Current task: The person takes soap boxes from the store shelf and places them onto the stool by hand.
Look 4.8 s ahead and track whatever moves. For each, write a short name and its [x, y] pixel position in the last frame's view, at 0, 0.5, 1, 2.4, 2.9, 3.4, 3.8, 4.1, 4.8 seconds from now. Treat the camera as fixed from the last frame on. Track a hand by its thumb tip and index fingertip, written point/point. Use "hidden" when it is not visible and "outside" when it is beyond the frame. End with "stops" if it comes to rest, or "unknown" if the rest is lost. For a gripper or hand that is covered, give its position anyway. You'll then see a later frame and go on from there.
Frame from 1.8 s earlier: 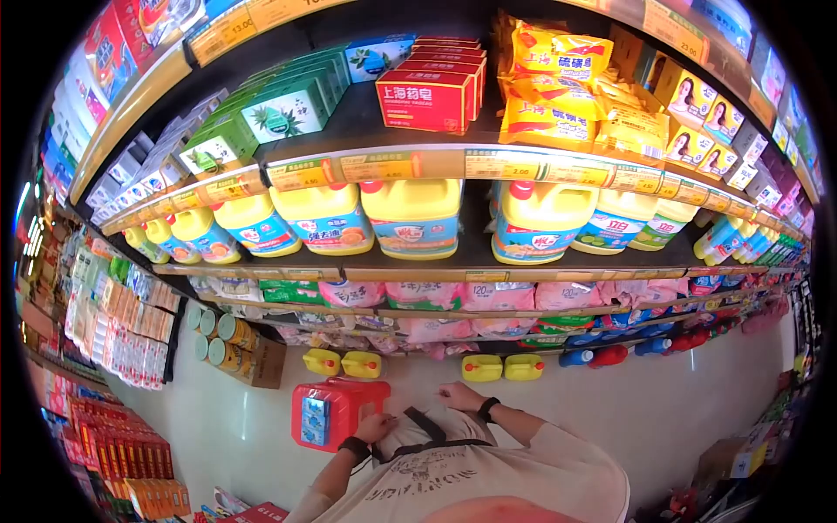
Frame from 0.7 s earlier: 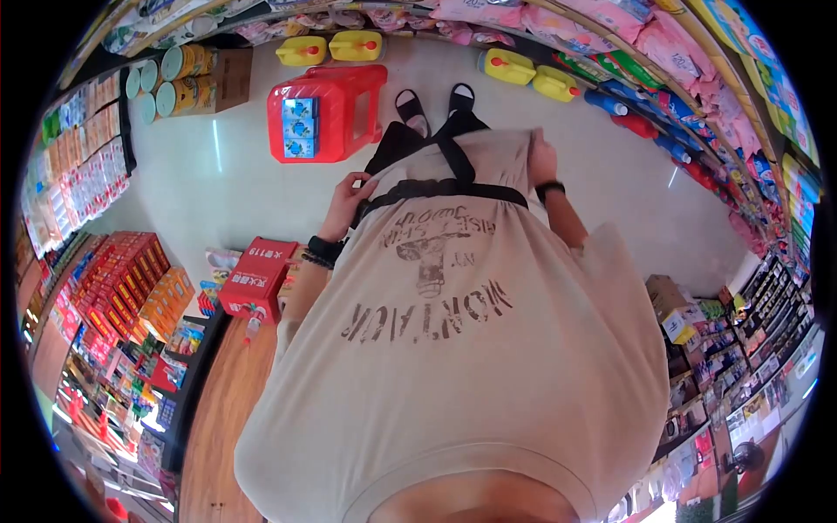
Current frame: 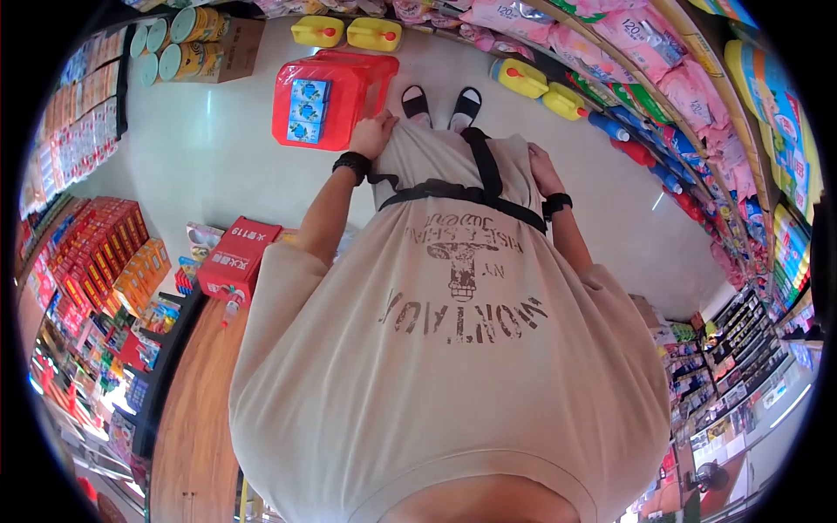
left hand: [397, 118]/[392, 117] [455, 170]/[454, 155] [441, 126]/[430, 126] unknown
right hand: [522, 146]/[515, 142] [502, 147]/[505, 139] [497, 115]/[500, 112] [521, 126]/[520, 123] [536, 136]/[533, 134] [537, 135]/[534, 138] [540, 135]/[538, 139] [534, 132]/[533, 135] [551, 130]/[547, 134]

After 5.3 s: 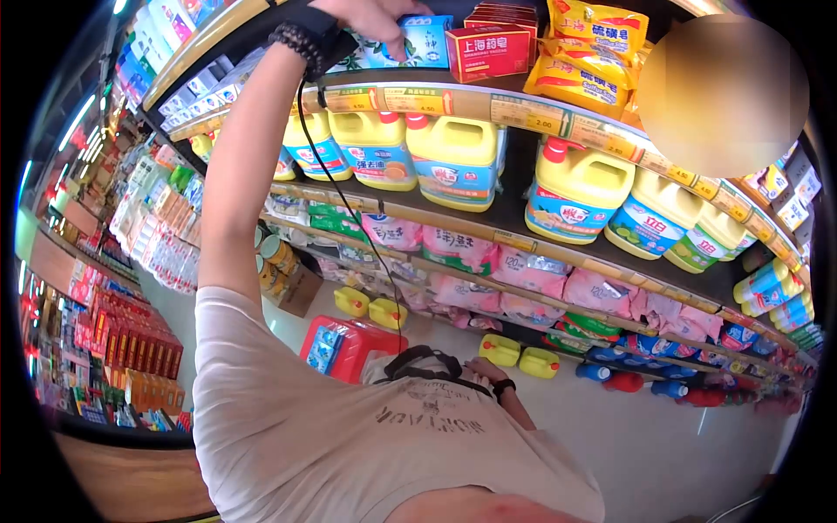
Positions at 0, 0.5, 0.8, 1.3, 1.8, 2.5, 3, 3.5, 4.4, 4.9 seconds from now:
blue soap box with leaf print: [408, 42] [423, 49] [427, 57] [386, 286] [317, 343] [308, 370] [306, 386] [308, 382] [308, 362] [311, 362]
left hand: [401, 59]/[429, 23] [375, 58]/[382, 28] [349, 73]/[354, 54] [336, 301]/[329, 274] [286, 357]/[277, 344] [306, 391]/[283, 377] [290, 400]/[276, 382] [300, 384]/[283, 380] [310, 364]/[307, 364] [314, 366]/[309, 364]
right hand: [464, 363]/[467, 370] [462, 287]/[456, 279] [421, 258]/[421, 232] [380, 293]/[389, 277] [311, 336]/[315, 329] [312, 371]/[291, 356] [308, 386]/[301, 377] [309, 382]/[307, 377] [310, 364]/[314, 355] [317, 365]/[317, 356]

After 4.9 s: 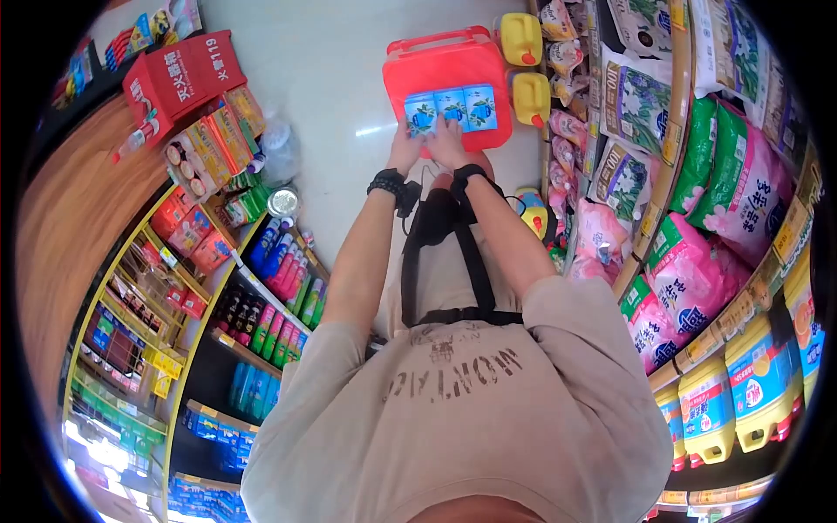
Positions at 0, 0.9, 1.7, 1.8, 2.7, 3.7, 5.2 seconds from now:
right hand: [427, 135]/[438, 114] [523, 153]/[519, 151] [504, 200]/[503, 195] [503, 203]/[506, 196] [502, 208]/[505, 198] [501, 209]/[504, 200] [543, 259]/[542, 250]

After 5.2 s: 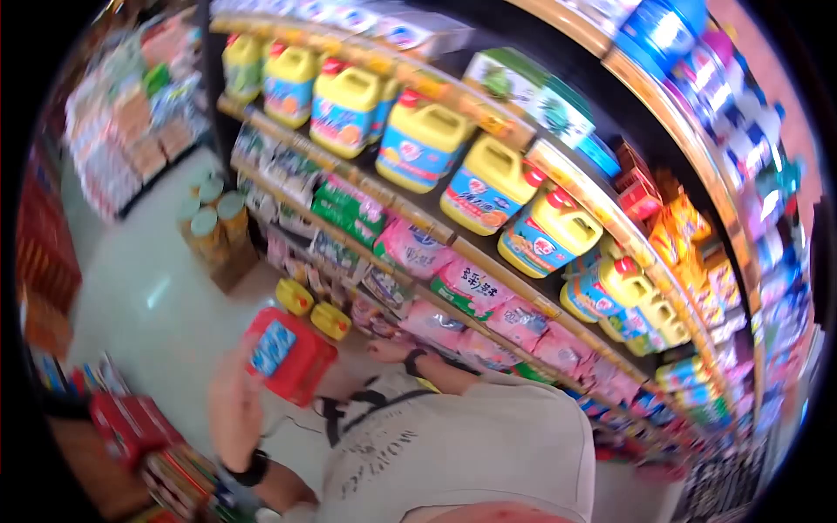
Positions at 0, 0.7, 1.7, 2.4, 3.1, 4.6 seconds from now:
blue soap box with leaf print: [599, 156] [599, 156] hidden [604, 158] [551, 268] [302, 391]
left hand: [255, 376]/[252, 344] [571, 235]/[585, 219] [639, 188]/[648, 173] [597, 162]/[615, 142] [526, 288]/[554, 251] [314, 408]/[278, 386]
right hand: [370, 353]/[368, 352] [559, 283]/[559, 265] [623, 279]/[641, 265] [590, 307]/[605, 288] [516, 335]/[528, 302] [301, 379]/[292, 370]

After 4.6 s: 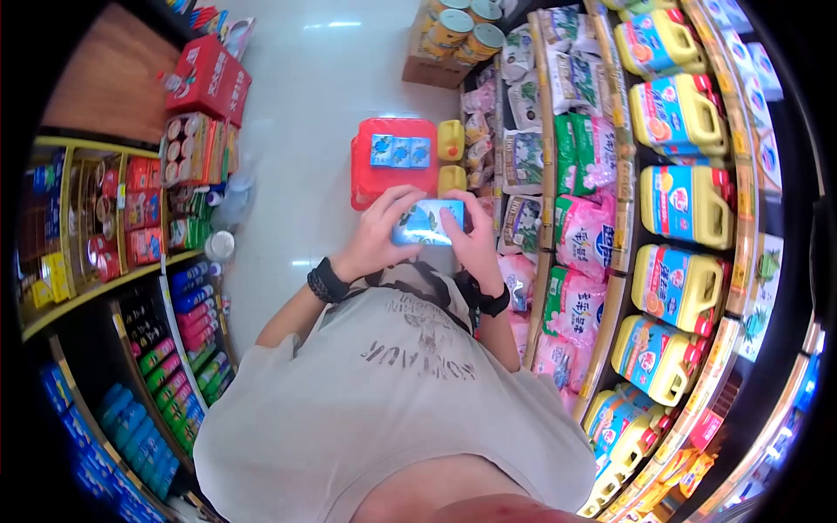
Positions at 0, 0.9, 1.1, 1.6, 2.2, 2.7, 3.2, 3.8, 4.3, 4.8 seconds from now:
blue soap box with leaf print: [429, 222] [404, 178] [420, 163] [369, 132] [303, 252] [325, 190] [326, 208] [336, 200] stops
left hand: [417, 244]/[421, 196] [396, 196]/[389, 147] [417, 176]/[411, 134] [364, 132]/[354, 118] [299, 246]/[280, 243] [322, 183]/[309, 179] [324, 203]/[310, 198] [335, 195]/[322, 189] [334, 198]/[321, 192] [338, 201]/[324, 191]
right hand: [443, 214]/[444, 199] [417, 179]/[417, 171] [433, 163]/[430, 156] [644, 71]/[655, 48] [682, 63]/[704, 52] [688, 85]/[709, 73] [697, 104]/[717, 93] [698, 104]/[715, 93] [698, 103]/[715, 93] [674, 74]/[687, 59]

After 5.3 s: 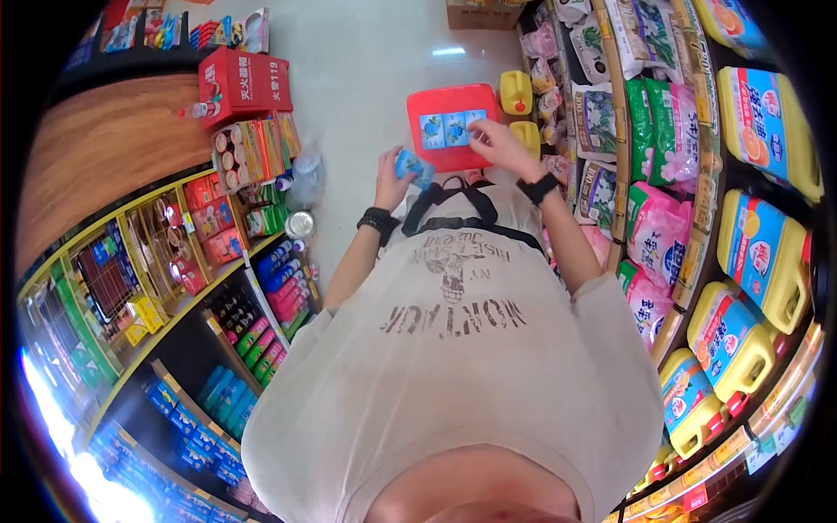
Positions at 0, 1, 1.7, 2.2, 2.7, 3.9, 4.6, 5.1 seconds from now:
blue soap box with leaf print: [415, 167] [460, 136] [456, 132] stops
left hand: [414, 176]/[402, 148] [455, 153]/[449, 140] [429, 146]/[425, 138] [423, 167]/[419, 159] [404, 186]/[402, 177] [410, 241]/[423, 232] [405, 281]/[409, 272] [549, 231]/[555, 226]
right hand: [471, 142]/[470, 130] [467, 136]/[472, 133] [461, 130]/[467, 127] [459, 127]/[464, 126] [468, 132]/[473, 130] [507, 248]/[507, 246] [493, 291]/[489, 287] [509, 328]/[504, 324]

